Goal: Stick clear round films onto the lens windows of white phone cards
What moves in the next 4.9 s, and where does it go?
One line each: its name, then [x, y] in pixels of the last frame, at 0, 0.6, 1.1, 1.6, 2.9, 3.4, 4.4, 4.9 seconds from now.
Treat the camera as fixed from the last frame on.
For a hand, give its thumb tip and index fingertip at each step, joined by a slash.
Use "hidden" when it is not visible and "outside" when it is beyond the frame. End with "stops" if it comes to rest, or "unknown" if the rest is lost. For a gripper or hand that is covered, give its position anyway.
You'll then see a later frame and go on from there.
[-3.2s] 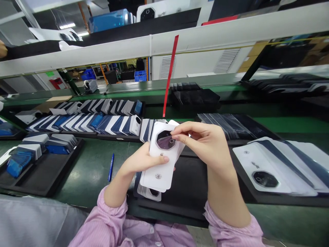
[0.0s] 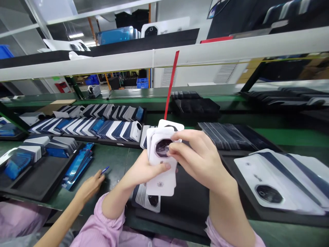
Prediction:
stack of white phone cards: [162, 159] [157, 165] [157, 164] [157, 164] [162, 160] [159, 156] [153, 148] [157, 133]
clear round film: [164, 148] [206, 117] [213, 121] [212, 123] [162, 147] hidden hidden hidden
left hand: [174, 166]/[172, 154] [168, 174]/[170, 156] [167, 175]/[170, 157] [168, 175]/[170, 156] [173, 166]/[174, 156] unknown
right hand: [176, 145]/[174, 153] [205, 123]/[213, 117] [206, 124]/[218, 123] [202, 127]/[217, 116] [166, 148]/[166, 140] unknown

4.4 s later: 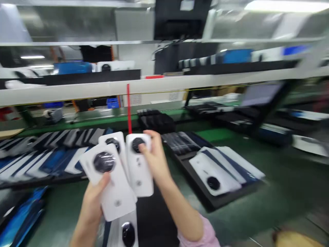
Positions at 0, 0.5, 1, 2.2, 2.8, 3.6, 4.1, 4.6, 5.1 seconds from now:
stack of white phone cards: [116, 175] [120, 157] [124, 176] [122, 192] [124, 191] [129, 193] [131, 201] stops
right hand: [138, 146]/[144, 135] [110, 168]/[123, 138] [125, 170]/[123, 170] [156, 145]/[165, 136] [157, 146]/[164, 136] [158, 145]/[164, 136] stops

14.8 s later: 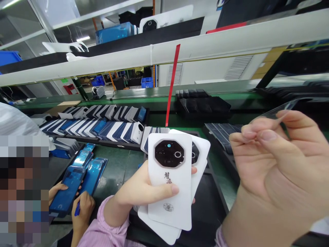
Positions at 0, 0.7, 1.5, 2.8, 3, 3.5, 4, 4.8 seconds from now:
stack of white phone cards: [171, 183] [174, 180] [170, 174] [177, 163] [202, 172] [193, 188] [180, 163] [182, 165]
clear round film: [279, 111] [204, 141] [178, 147] hidden hidden hidden hidden hidden
left hand: [183, 192]/[191, 168] [186, 185]/[189, 167] [186, 180]/[189, 163] [185, 176]/[178, 141] [203, 211]/[201, 165] [201, 209]/[212, 190] [174, 165]/[184, 155] [188, 164]/[184, 157]
right hand: [248, 136]/[279, 118] [211, 136]/[221, 136] [192, 139]/[186, 144] [170, 152]/[174, 142] [191, 166]/[195, 154] [175, 199]/[186, 175] [178, 162]/[176, 154] [183, 168]/[200, 142]

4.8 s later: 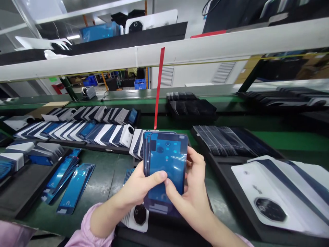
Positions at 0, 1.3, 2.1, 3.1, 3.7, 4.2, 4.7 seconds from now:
stack of white phone cards: [166, 172] [155, 155] [165, 155] [166, 156] [173, 157] [167, 154] [152, 165]
left hand: [170, 172]/[168, 162] [148, 149]/[147, 142] [143, 146]/[149, 140] [147, 150]/[151, 144] [162, 175]/[159, 145] [177, 175]/[140, 130] [156, 153]/[147, 130]
right hand: [167, 175]/[183, 147] [183, 156]/[190, 147] [189, 156]/[191, 147] [186, 150]/[180, 144] [180, 152]/[180, 146] [160, 159]/[170, 156] [153, 174]/[157, 152]

